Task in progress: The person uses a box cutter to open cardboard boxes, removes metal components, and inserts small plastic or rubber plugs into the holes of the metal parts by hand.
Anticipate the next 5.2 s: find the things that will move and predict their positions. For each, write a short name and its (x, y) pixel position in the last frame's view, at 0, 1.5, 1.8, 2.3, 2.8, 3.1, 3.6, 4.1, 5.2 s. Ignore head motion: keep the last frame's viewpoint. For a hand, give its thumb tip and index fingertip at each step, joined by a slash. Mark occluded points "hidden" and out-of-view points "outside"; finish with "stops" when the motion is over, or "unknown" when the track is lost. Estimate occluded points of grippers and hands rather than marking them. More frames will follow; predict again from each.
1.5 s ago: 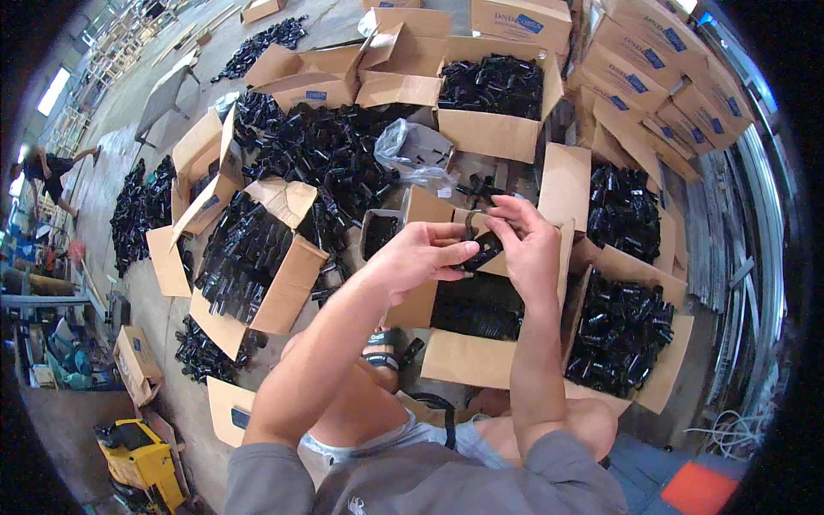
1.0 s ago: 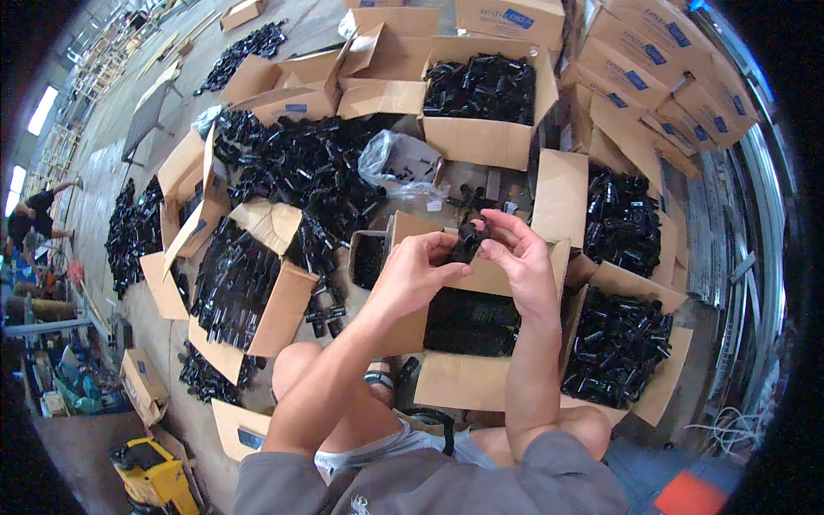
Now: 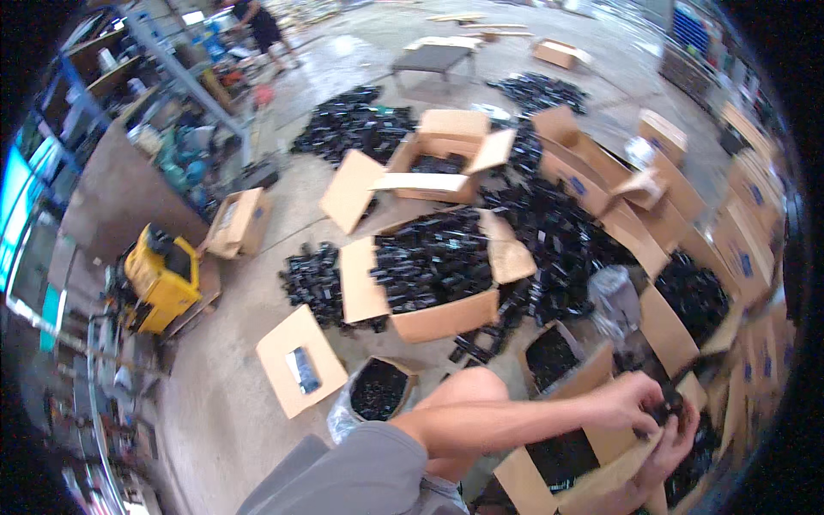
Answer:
black metal pipe clamp: (667, 406) (666, 426) (658, 423) (654, 408) (633, 388) (634, 376) (646, 373) (640, 382) (633, 406)
small plastic-lined box of black plugs: (551, 358) (543, 350) (532, 357) (515, 366) (510, 361) (505, 356) stops
left hand: (651, 433)/(653, 413) (652, 445)/(652, 421) (645, 442)/(648, 417) (642, 426)/(644, 403) (634, 411)/(627, 382) (626, 398)/(621, 377) (637, 393)/(628, 372) (635, 411)/(658, 369) (623, 429)/(657, 388)
right hand: (673, 420)/(682, 399) (514, 347)/(518, 353) (502, 348)/(502, 352) (485, 358)/(495, 358) (495, 355)/(496, 359) (516, 344)/(514, 350) (609, 381)/(608, 370) (650, 402)/(654, 384) (636, 415)/(639, 408)

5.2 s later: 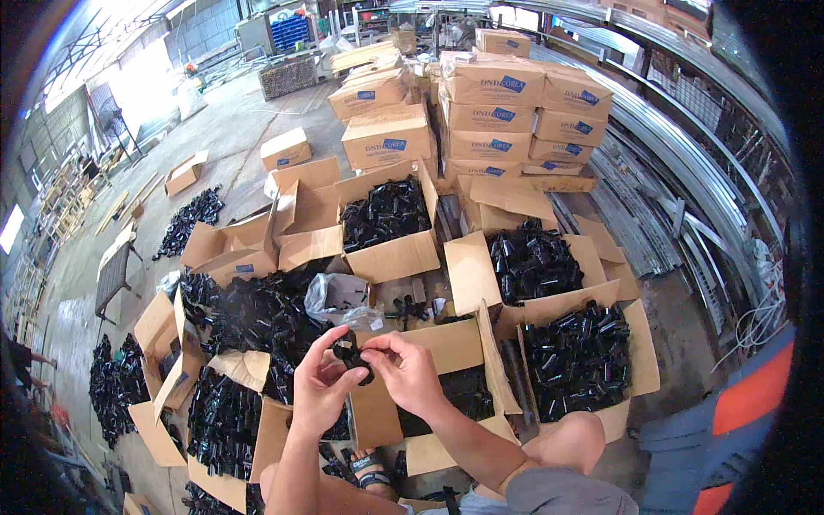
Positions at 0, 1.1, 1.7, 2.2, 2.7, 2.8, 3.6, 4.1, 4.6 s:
black metal pipe clamp: (350, 355) (365, 354) (274, 432) (290, 429) (291, 426) (293, 427) (301, 421) stops
left hand: (366, 374)/(344, 327) (358, 364)/(361, 362) (270, 436)/(275, 429) (290, 431)/(293, 433) (293, 428)/(295, 430) (293, 428)/(295, 431) (304, 423)/(306, 425) stops
right hand: (364, 354)/(366, 346) (357, 356)/(358, 353) (319, 405)/(321, 406) (329, 414)/(331, 412) (331, 414)/(333, 413) (330, 415)/(334, 414) (301, 415)/(301, 413) (304, 418)/(298, 413) (302, 413)/(312, 414)

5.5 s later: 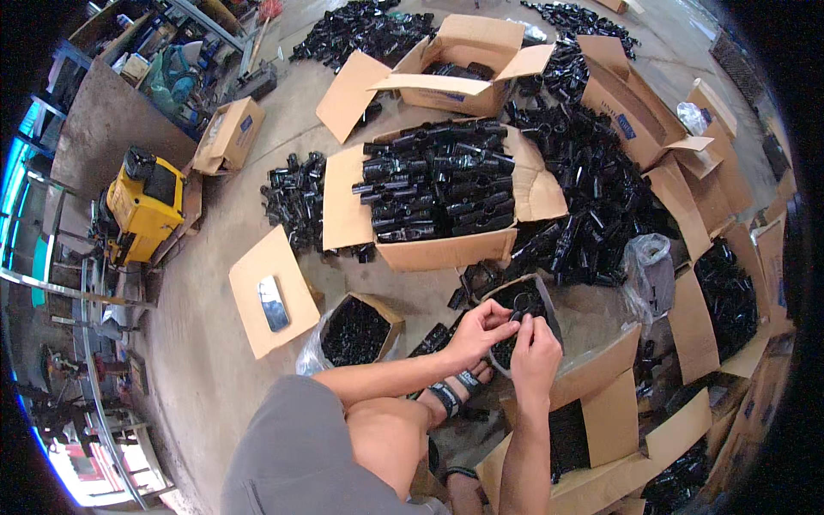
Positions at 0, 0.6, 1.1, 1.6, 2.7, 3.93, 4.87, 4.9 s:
open cardboard box of stacked clamp halves: (579, 425) (579, 425) (579, 425) (579, 425) (579, 425) (579, 425) (594, 440) (595, 441)
left hand: (514, 322)/(509, 316) (338, 249)/(346, 252) (510, 350)/(518, 339) (485, 350)/(491, 341) (502, 363)/(507, 357) (536, 393)/(538, 391) (549, 442)/(553, 420) (550, 442)/(554, 420)
right hand: (530, 319)/(528, 328) (597, 433)/(575, 439) (545, 443)/(561, 443) (546, 470)/(553, 478) (554, 464)/(552, 466) (543, 449)/(550, 452) stops

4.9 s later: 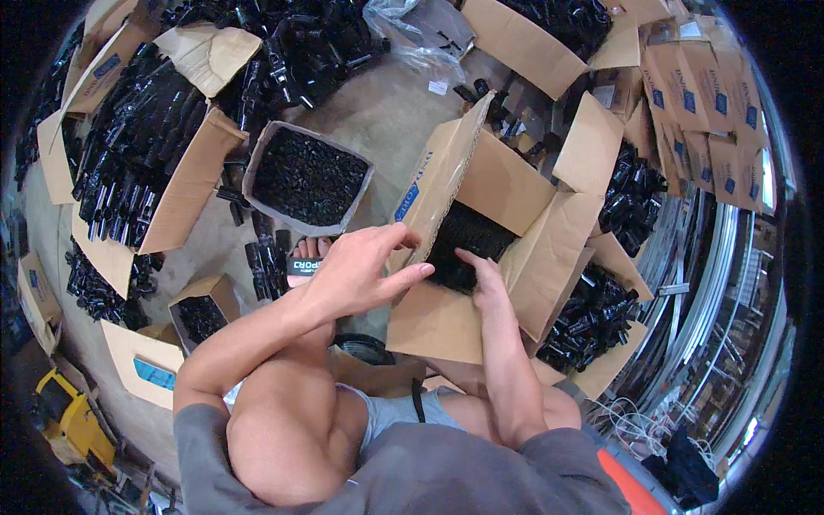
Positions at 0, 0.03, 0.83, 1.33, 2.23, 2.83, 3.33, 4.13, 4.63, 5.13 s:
open cardboard box of stacked clamp halves: (463, 245) (464, 245) (459, 239) (458, 238) (468, 247) (472, 229) (472, 229) (480, 230) (474, 233) (470, 231)
stack of black metal clamp halves: (455, 270) (454, 271) (456, 272) (459, 271) (492, 268) (404, 115) (398, 132) stops
small bunch of black metal clamp halves: hidden hidden hidden (428, 256) (433, 220) (358, 98) (358, 124) stops
stack of black metal clamp halves: hidden hidden hidden hidden hidden hidden hidden (472, 279) (455, 260) (449, 264)
left hand: (425, 271)/(411, 242) (427, 271)/(412, 242) (413, 274)/(423, 244) (424, 256)/(427, 242) (457, 234)/(446, 220) (361, 103)/(358, 90) (347, 109)/(347, 95) (461, 286)/(440, 275) (435, 262)/(408, 263) (436, 261)/(410, 263)
right hand: (457, 256)/(462, 250) (454, 256)/(461, 249) (458, 259)/(470, 254) (457, 261)/(460, 249) (504, 259)/(493, 244) (399, 89)/(401, 94) (454, 119)/(453, 115) (468, 265)/(473, 273) (458, 265)/(462, 265) (439, 253)/(442, 243)

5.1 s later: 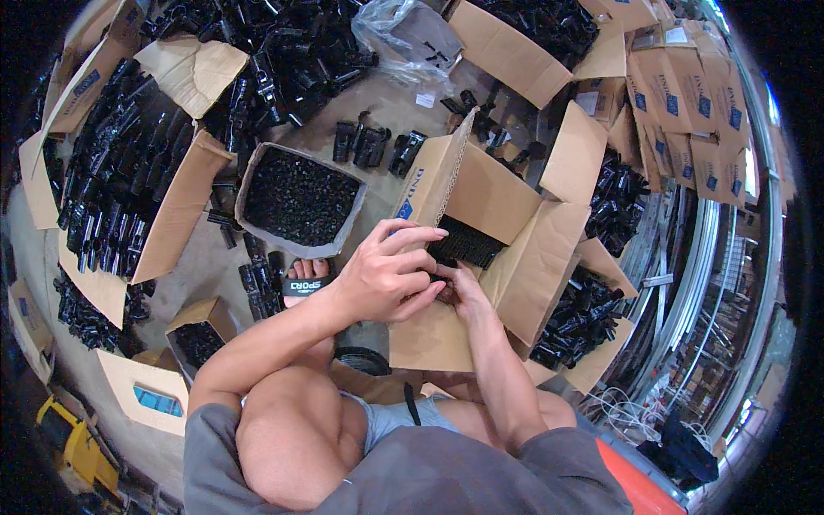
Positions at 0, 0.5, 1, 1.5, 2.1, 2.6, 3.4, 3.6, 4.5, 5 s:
stack of black metal clamp halves: (443, 276) (442, 278) (441, 280) (440, 282) (562, 216) (386, 158) (379, 161) stops
black metal clamp half: hidden hidden hidden hidden hidden hidden (335, 221) (317, 233) (335, 245) (338, 248)
black metal clamp half: hidden hidden hidden hidden hidden hidden (396, 234) (366, 239) (341, 232) (338, 234)
left hand: (437, 284)/(413, 287) (450, 290)/(435, 288) (450, 293)/(428, 292) (434, 286)/(421, 284) (448, 303)/(434, 287) (400, 255)/(397, 246) (334, 217)/(339, 201) (332, 236)/(335, 217) (342, 270)/(341, 233) (343, 274)/(340, 240)
right hand: (433, 266)/(434, 255) (429, 259)/(418, 254) (429, 257)/(425, 251) (447, 264)/(445, 257) (592, 190)/(571, 165) (382, 140)/(412, 131) (383, 199)/(374, 201) (356, 228)/(360, 211) (336, 242)/(342, 213) (338, 240)/(339, 215)

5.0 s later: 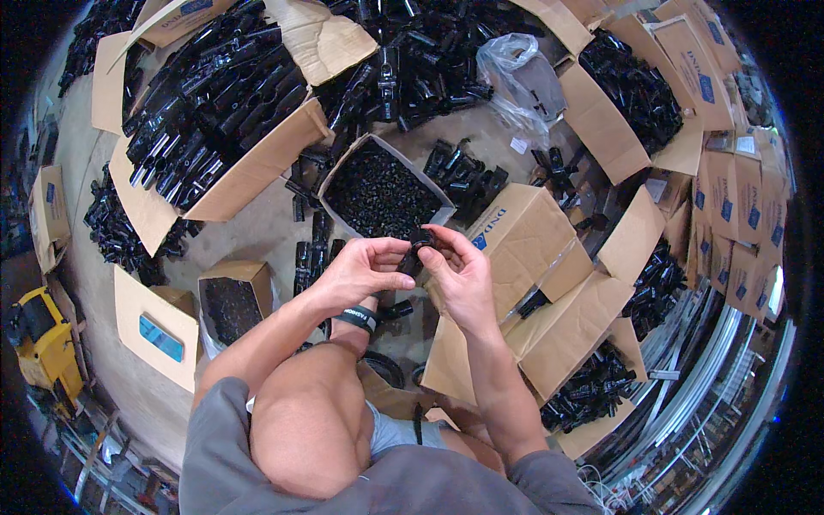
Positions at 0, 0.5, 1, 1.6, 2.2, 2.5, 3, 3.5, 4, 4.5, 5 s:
black metal clamp half: (412, 257) (393, 253) (378, 254) (383, 249) (386, 253) (386, 253) (384, 254) (382, 255) (376, 254) (333, 222) (327, 212)
black metal clamp half: (421, 245) (400, 245) (383, 245) (392, 243) (395, 247) (394, 247) (393, 250) (391, 251) (383, 248) (338, 219) (333, 209)
left hand: (411, 283)/(415, 250) (395, 275)/(397, 245) (382, 279)/(384, 260) (386, 283)/(387, 243) (387, 290)/(392, 248) (387, 289)/(390, 248) (389, 290)/(393, 250) (389, 291)/(392, 250) (381, 290)/(384, 252) (337, 232)/(344, 218) (336, 227)/(338, 203)
right hand: (421, 251)/(425, 228) (397, 246)/(407, 213) (387, 246)/(387, 220) (392, 259)/(396, 224) (393, 266)/(402, 226) (392, 267)/(400, 228) (391, 268)/(395, 233) (388, 272)/(392, 236) (381, 266)/(383, 227) (362, 167)/(359, 163) (367, 211)/(369, 198)

